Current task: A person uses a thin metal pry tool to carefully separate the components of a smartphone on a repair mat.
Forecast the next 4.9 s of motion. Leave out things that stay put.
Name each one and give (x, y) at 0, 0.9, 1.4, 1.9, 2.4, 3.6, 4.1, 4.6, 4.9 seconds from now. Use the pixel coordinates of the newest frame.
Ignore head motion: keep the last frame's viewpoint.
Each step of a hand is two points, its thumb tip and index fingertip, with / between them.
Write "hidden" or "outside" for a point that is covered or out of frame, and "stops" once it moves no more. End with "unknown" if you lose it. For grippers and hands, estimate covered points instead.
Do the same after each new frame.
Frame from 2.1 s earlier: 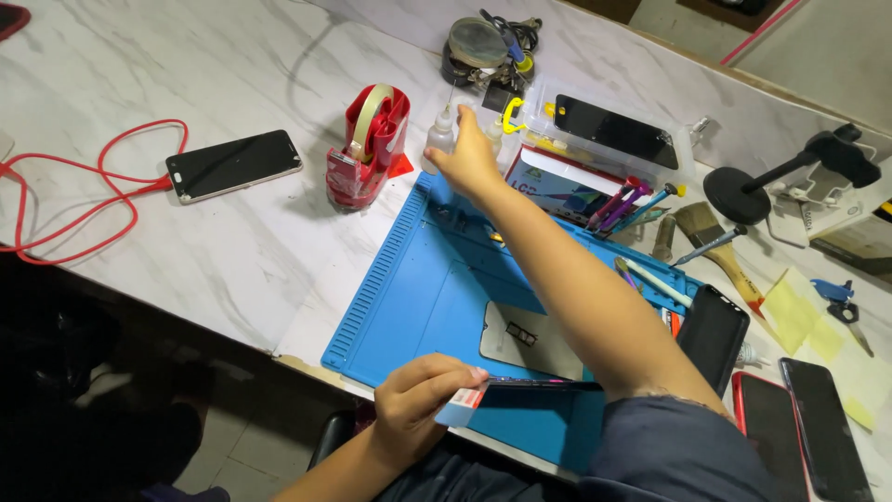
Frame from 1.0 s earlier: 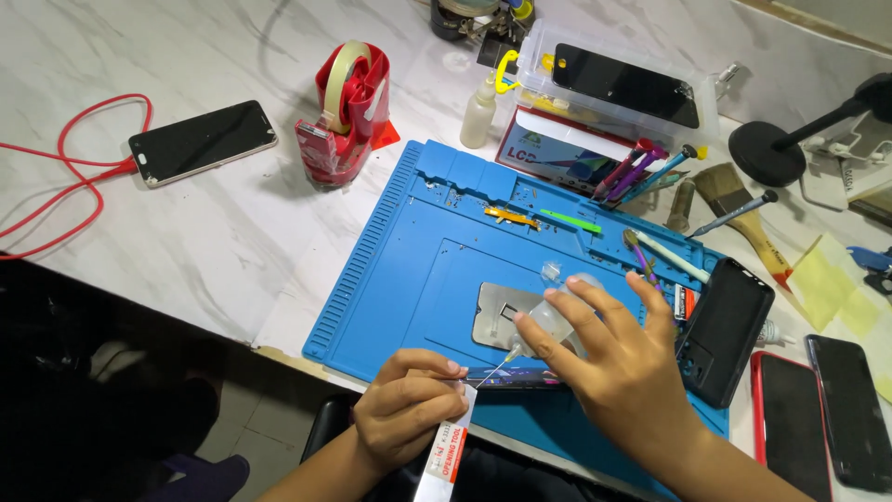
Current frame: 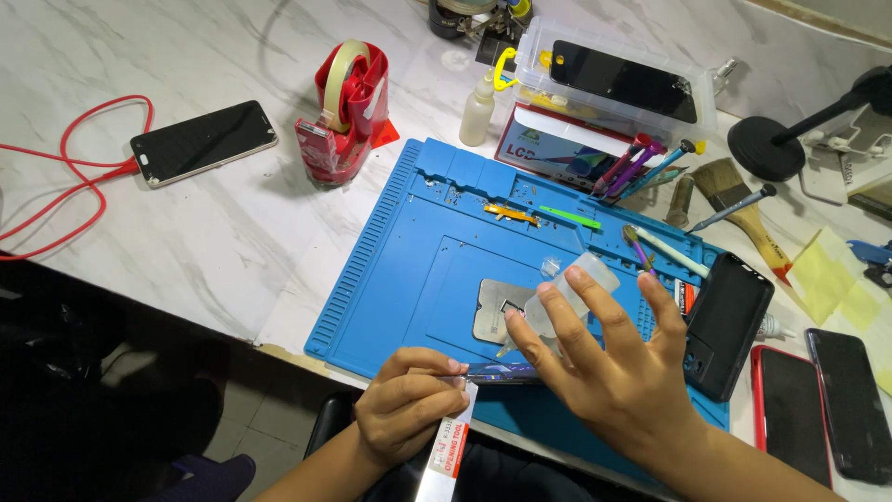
smartphone with colorful patterned back: (523, 372) (528, 376) (525, 375) (530, 374) (530, 380) (634, 473) (646, 468) (620, 443) (619, 439)
thin metal pry tool: (447, 446) (449, 441) (452, 436) (449, 431) (518, 420) outside outside outside outside
clear needle-tip squeeze bottle: (569, 296) (458, 138) (441, 100) (440, 111) stops
left hand: (456, 395)/(465, 398) (452, 394)/(465, 392) (460, 394)/(467, 391) (459, 380)/(435, 376) (475, 374)/(477, 367) (630, 460)/(671, 477) (642, 458)/(678, 472) (616, 441)/(649, 446) (615, 436)/(641, 441)
right hand: (521, 316)/(514, 317) (456, 159)/(458, 129) (432, 115)/(446, 75) (478, 266)/(442, 239) (485, 390)/(472, 388) outside outside (662, 491)/(662, 492) (657, 493)/(650, 484)

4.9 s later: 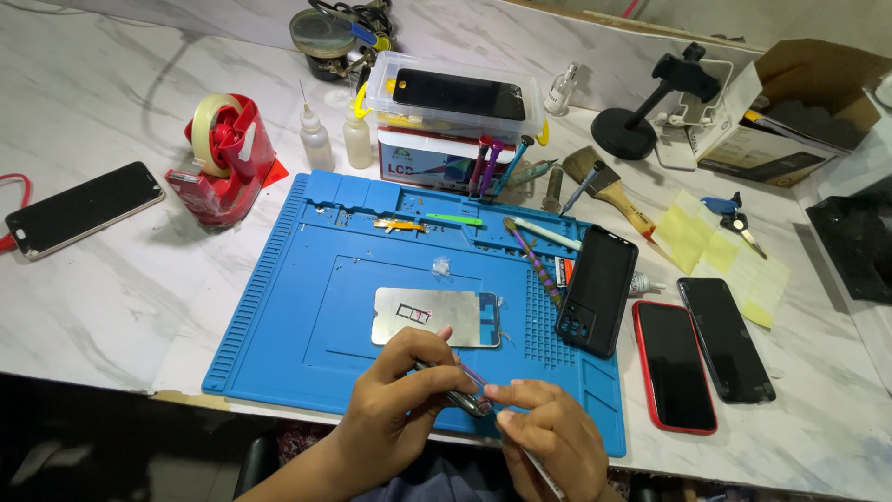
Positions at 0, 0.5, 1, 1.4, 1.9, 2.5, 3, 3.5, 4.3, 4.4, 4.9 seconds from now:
smartphone with colorful patterned back: (457, 386) (453, 390) (441, 382) (434, 369) (414, 360) (458, 361) (464, 353) (449, 357) (451, 355) (452, 358) (448, 374)
thin metal pry tool: (535, 460) (539, 464) (505, 473) (506, 461) (482, 457) (520, 446) (494, 452) (525, 445) (495, 454) (496, 458) (497, 466)
left hand: (455, 385)/(474, 382) (490, 426)/(471, 403) (458, 411)/(435, 393) (423, 389)/(403, 366) (410, 386)/(380, 329) (449, 391)/(421, 351) (449, 372)/(427, 349) (457, 377)/(426, 343) (452, 373)/(424, 333) (450, 377)/(425, 336) (445, 390)/(429, 343)
right hand: (506, 429)/(498, 422) (499, 427)/(497, 427) (479, 442)/(479, 438) (477, 432)/(478, 428) (454, 429)/(452, 424) (492, 423)/(486, 421) (467, 403)/(477, 416) (485, 402)/(481, 404) (486, 416)/(478, 421) (487, 424)/(479, 424) (490, 425)/(484, 426)

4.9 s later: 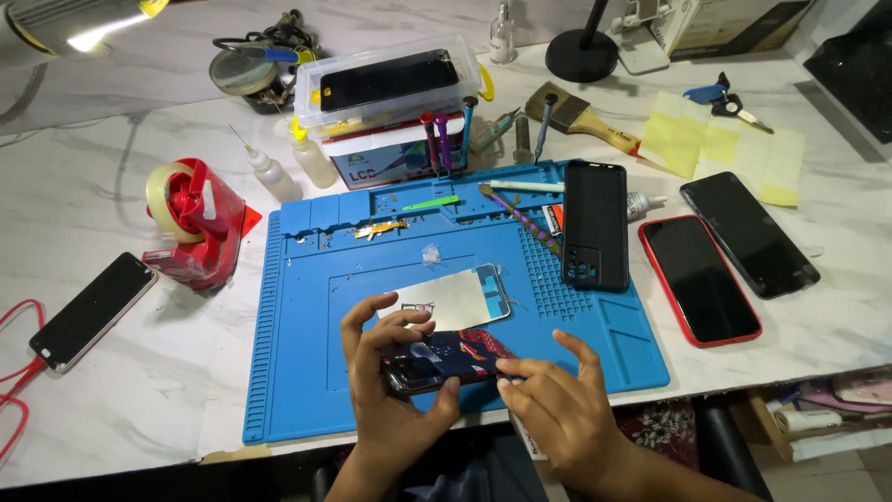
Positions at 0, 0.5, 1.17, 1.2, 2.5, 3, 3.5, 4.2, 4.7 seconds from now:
smartphone with colorful patterned back: (446, 360) (442, 353) (436, 346) (434, 348) (436, 350) (437, 340) stops
thin metal pry tool: (525, 432) (561, 383) (530, 421) (528, 421) (553, 401) (577, 383) (556, 410) (514, 433) (548, 388)
left hand: (449, 376)/(417, 336) (439, 364)/(403, 323) (438, 358)/(399, 318) (438, 358)/(400, 318) (470, 364)/(389, 318) (465, 353)/(378, 308) (464, 349)/(375, 304) (473, 358)/(388, 317) (468, 357)/(385, 313)
right hand: (508, 395)/(502, 398) (503, 369)/(499, 374) (477, 385)/(473, 389) (475, 385)/(471, 389) (499, 368)/(501, 377) (520, 367)/(520, 369) (504, 374)/(503, 378) (498, 374)/(499, 386) (501, 366)/(504, 372)

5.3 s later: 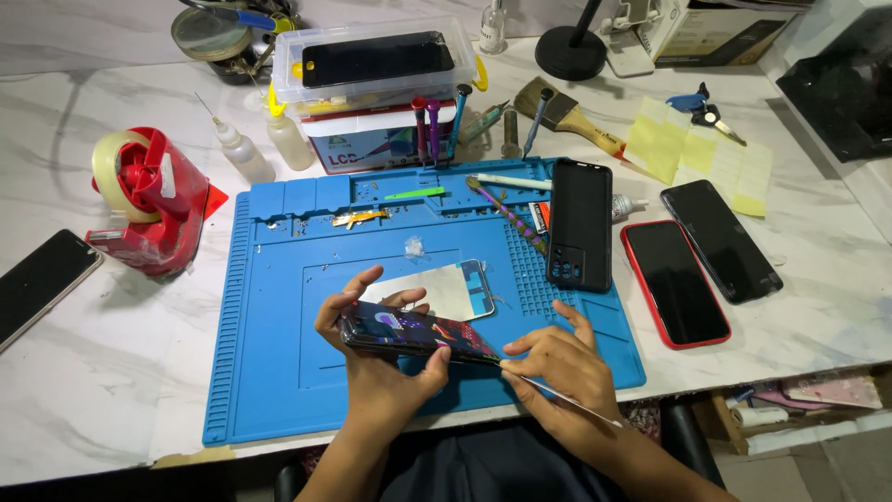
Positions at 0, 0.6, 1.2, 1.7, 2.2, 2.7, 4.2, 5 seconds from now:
smartphone with colorful patterned back: (418, 333) (416, 333) (416, 335) (422, 340) (427, 339) (430, 352) (448, 321) (421, 399)
thin metal pry tool: (560, 396) (512, 427) (572, 389) (565, 418) (525, 389) (581, 466) (539, 272) (552, 416)
left hand: (447, 345)/(365, 302) (445, 346)/(366, 304) (432, 343)/(356, 292) (429, 342)/(365, 292) (430, 337)/(363, 282) (399, 343)/(390, 291) (365, 342)/(334, 297) (481, 424)/(438, 414)
right hand: (502, 372)/(507, 379) (494, 362)/(486, 371) (507, 372)/(504, 371) (508, 382)/(507, 380) (499, 370)/(497, 365) (523, 412)/(527, 415) (489, 309)/(488, 303) (456, 411)/(480, 418)

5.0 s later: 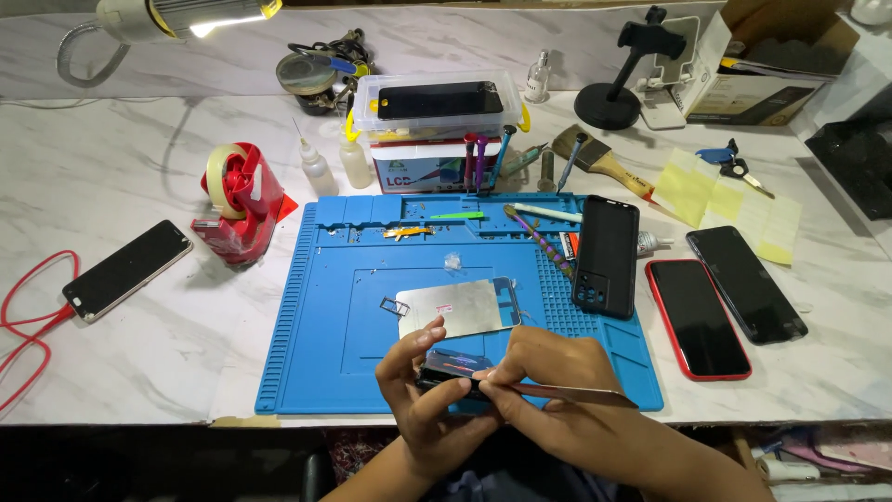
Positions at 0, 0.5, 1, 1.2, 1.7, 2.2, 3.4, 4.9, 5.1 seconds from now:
smartphone with colorful patterned back: (453, 374) (457, 372) (461, 372) (461, 371) (462, 376) (461, 373) (463, 374) (469, 371) (471, 371)
thin metal pry tool: (564, 395) (582, 407) (597, 404) (591, 410) (555, 443) (526, 455) (575, 433) (616, 413) (612, 422)
left hand: (502, 402)/(467, 386) (491, 393)/(450, 375) (498, 394)/(454, 374) (498, 394)/(456, 376) (493, 391)/(460, 383) (484, 385)/(458, 384) (499, 405)/(476, 398) (508, 411)/(501, 406) (507, 409)/(500, 404)
right hand: (482, 383)/(503, 391) (510, 402)/(522, 400) (510, 394)/(518, 396) (509, 396)/(517, 400) (510, 408)/(514, 421) (510, 415)/(512, 433) (513, 401)/(519, 410) (528, 401)/(534, 409) (527, 402)/(529, 415)

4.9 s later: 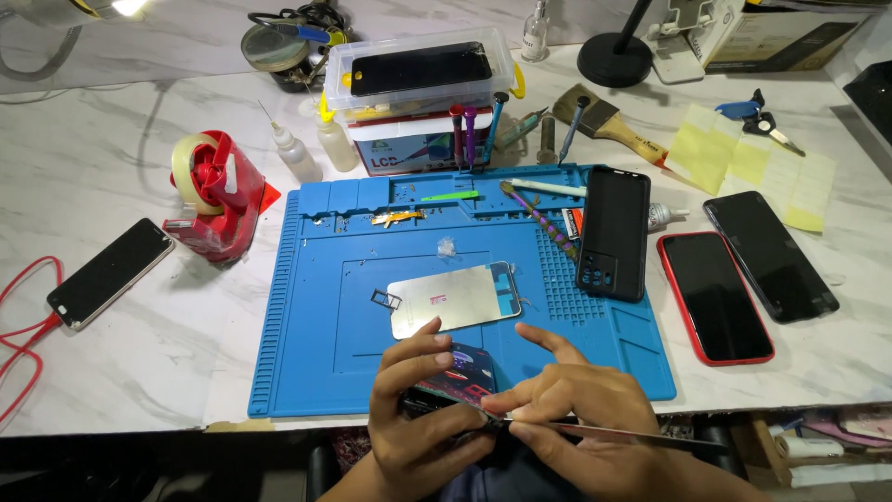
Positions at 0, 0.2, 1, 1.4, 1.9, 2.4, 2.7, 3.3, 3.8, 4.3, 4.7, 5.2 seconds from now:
smartphone with colorful patterned back: (452, 382) (454, 382) (445, 387) (429, 390) (431, 388) (439, 388) stops
thin metal pry tool: (613, 435) (609, 445) (541, 470) (523, 448) (527, 463) (527, 463) (520, 472) (505, 475) (547, 460) (533, 480) (525, 500) (532, 470)
left hand: (495, 426)/(488, 419) (494, 424)/(487, 417) (480, 435)/(479, 421) (490, 432)/(460, 415) (479, 426)/(452, 428) (439, 428)/(422, 413) (440, 426)/(425, 413) (455, 437)/(433, 423) (453, 436)/(435, 424) (464, 437)/(448, 431) (470, 447)/(446, 432) (470, 446)/(448, 437)
right hand: (515, 421)/(522, 429) (513, 422)/(516, 435) (493, 431)/(494, 444) (489, 413)/(479, 428) (483, 427)/(486, 435) (483, 440)/(499, 443) (473, 446)/(486, 450) (487, 438)/(487, 452) (493, 427)/(503, 443) (496, 457)/(511, 478) (483, 453)/(491, 478) (487, 447)/(494, 455)

